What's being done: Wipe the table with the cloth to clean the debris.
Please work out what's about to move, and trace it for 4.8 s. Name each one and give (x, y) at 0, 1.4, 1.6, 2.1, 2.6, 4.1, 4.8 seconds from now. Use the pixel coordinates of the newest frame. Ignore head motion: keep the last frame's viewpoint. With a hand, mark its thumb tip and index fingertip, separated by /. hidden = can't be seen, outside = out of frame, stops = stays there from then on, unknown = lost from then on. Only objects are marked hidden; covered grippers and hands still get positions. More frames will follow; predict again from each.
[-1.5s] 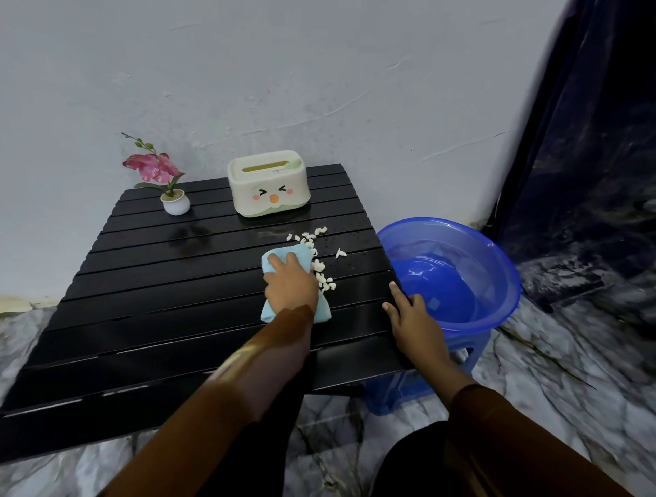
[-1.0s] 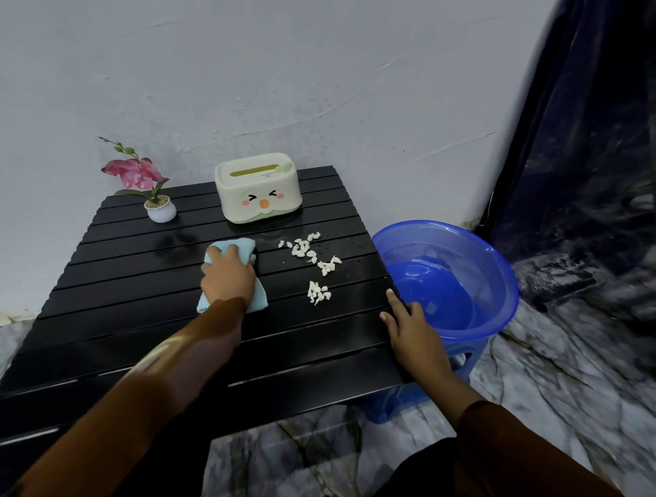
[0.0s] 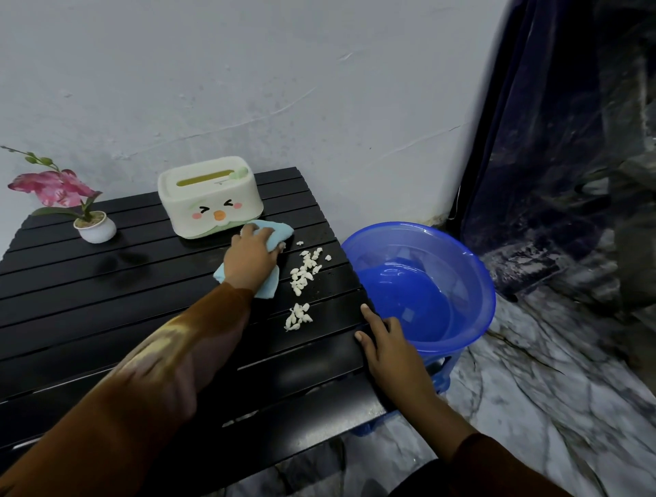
light blue cloth: (256, 258) (291, 277) (313, 275) (255, 318) (295, 299) (312, 281) (195, 316)
pile of white crumbs: (304, 283) (325, 288) (336, 291) (333, 296) (342, 289) hidden hidden
left hand: (283, 242)/(272, 230) (320, 266)/(312, 250) (336, 261)/(328, 245) (276, 293)/(260, 279) (323, 285)/(303, 270) (319, 255)/(305, 243) (193, 297)/(178, 278)
right hand: (358, 328)/(363, 299) (359, 327)/(364, 298) (358, 327)/(364, 299) (359, 336)/(365, 303) (364, 344)/(376, 306) (345, 337)/(363, 296) (347, 335)/(364, 301)

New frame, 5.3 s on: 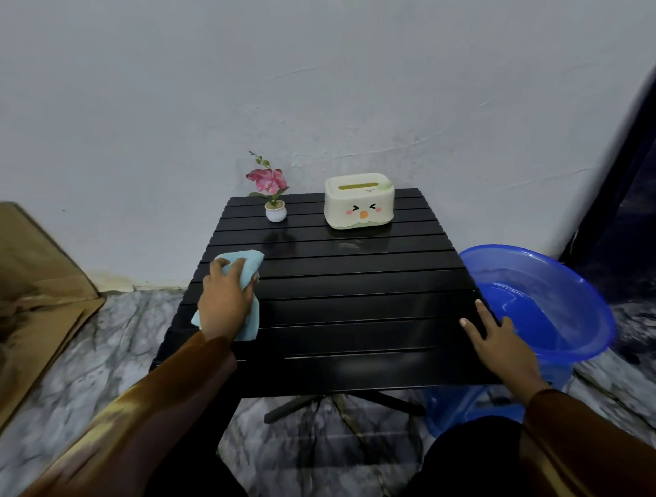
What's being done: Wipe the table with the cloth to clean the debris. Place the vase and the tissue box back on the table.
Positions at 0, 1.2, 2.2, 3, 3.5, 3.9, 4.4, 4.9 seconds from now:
light blue cloth: (234, 294) (212, 322) (217, 320) stops
small white vase with pink orchid: (274, 201) (274, 201) (274, 201) (276, 208) (276, 233) (277, 247) stops
left hand: (253, 277)/(243, 263) (237, 306)/(218, 293) (219, 245)/(196, 242) (227, 246)/(207, 237) (237, 264)/(216, 253) (241, 284)/(223, 275) (240, 284)/(224, 275) (262, 274)/(253, 279)
right hand: (466, 319)/(481, 298) (465, 321)/(479, 302) (270, 225)/(286, 212) (269, 223)/(281, 214) (271, 252)/(280, 239) (272, 268)/(283, 253) (271, 271)/(289, 253) (324, 268)/(335, 249)

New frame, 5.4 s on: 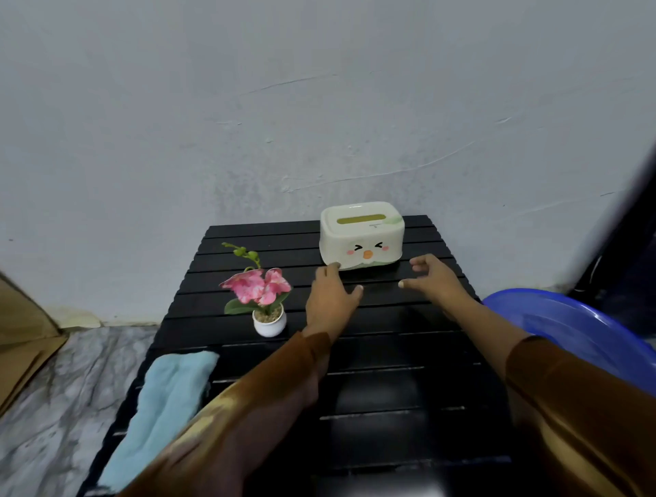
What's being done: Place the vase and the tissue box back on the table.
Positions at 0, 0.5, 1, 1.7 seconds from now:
cream tissue box with cartoon face: (362, 236) (362, 234) (362, 242) (365, 288)
left hand: (360, 284)/(338, 263) (368, 251)/(324, 231) (354, 258)/(327, 239) (355, 315)/(317, 288)
right hand: (398, 283)/(411, 263) (384, 252)/(403, 227) (383, 256)/(399, 234) (393, 309)/(409, 276)

